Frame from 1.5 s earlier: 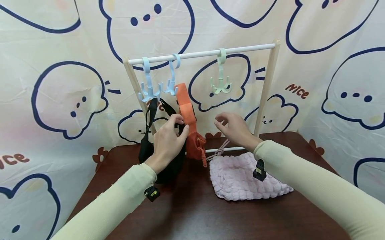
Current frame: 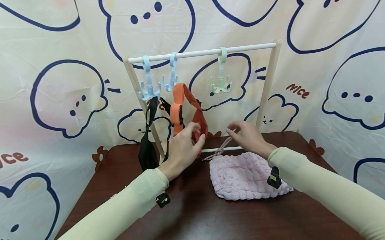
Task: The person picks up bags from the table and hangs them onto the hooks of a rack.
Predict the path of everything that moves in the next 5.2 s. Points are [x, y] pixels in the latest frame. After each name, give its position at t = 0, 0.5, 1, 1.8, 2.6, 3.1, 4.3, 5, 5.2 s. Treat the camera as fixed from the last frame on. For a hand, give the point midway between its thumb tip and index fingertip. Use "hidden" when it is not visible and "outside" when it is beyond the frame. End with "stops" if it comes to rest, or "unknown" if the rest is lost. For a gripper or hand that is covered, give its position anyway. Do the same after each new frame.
left hand: [198, 131] [204, 137] [208, 142] [214, 146] [214, 149] [214, 148] [217, 154] stops
right hand: [224, 130] [228, 132] [232, 132] [236, 135] [240, 139] [246, 139] [248, 145] stops

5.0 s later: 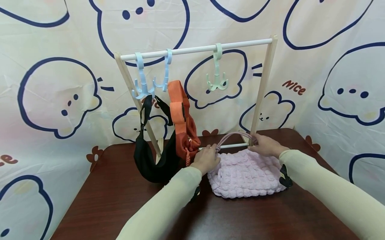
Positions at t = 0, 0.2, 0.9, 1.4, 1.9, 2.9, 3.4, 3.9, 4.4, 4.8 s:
pink quilted handbag: [245, 174] [245, 174] [246, 175] [246, 181] [247, 188] [247, 197] [248, 204] [249, 207] stops
left hand: [214, 152] [214, 151] [218, 150] [215, 151] [211, 162] [208, 170] [206, 172] [205, 176] stops
right hand: [245, 144] [246, 144] [246, 145] [248, 147] [250, 154] [251, 165] [251, 170] [252, 174] stops

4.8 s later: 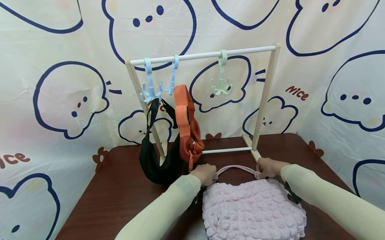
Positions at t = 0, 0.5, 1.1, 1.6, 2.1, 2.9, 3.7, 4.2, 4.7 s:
pink quilted handbag: [253, 211] [253, 211] [253, 211] [250, 208] [248, 202] [246, 197] [246, 192] [246, 188] [246, 183]
left hand: [209, 180] [209, 180] [207, 180] [208, 175] [206, 170] [207, 167] [208, 162] [208, 159] [209, 155]
right hand: [255, 177] [255, 177] [256, 178] [254, 173] [253, 168] [251, 161] [252, 154] [253, 149] [253, 144]

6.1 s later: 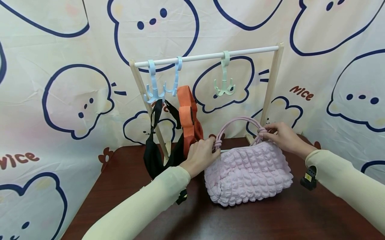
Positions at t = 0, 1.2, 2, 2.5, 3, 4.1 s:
pink quilted handbag: [247, 173] [245, 167] [244, 161] [242, 158] [242, 155] [242, 152]
left hand: [213, 148] [212, 146] [212, 143] [211, 140] [210, 137] [210, 134]
right hand: [256, 134] [256, 128] [256, 125] [256, 124] [257, 121] [257, 117]

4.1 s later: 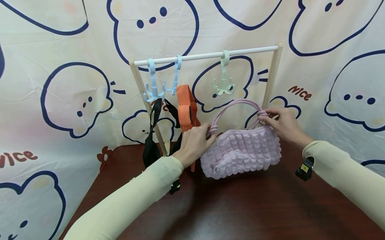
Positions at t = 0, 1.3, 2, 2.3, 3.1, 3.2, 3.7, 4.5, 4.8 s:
pink quilted handbag: [241, 151] [240, 145] [241, 141] [240, 139] stops
left hand: [209, 133] [208, 125] [207, 121] [208, 118] [208, 116] stops
right hand: [256, 116] [256, 108] [258, 102] [259, 100] [255, 98] [255, 97] [254, 96] [252, 99] [252, 99]

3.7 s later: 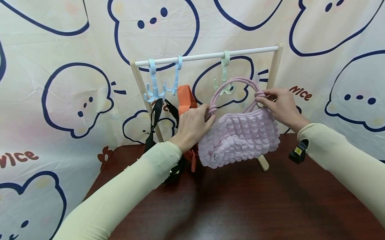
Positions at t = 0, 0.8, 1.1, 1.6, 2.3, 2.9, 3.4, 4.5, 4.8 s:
pink quilted handbag: [239, 137] [238, 138] [238, 139] [237, 141] [235, 143] [235, 144] [235, 146] stops
left hand: [209, 114] [209, 115] [210, 115] [209, 117] [210, 121] [212, 122] [212, 125] [212, 128] [212, 128]
right hand: [254, 96] [252, 99] [252, 99] [250, 102] [249, 106] [249, 109] [248, 111] [244, 115] [243, 116]

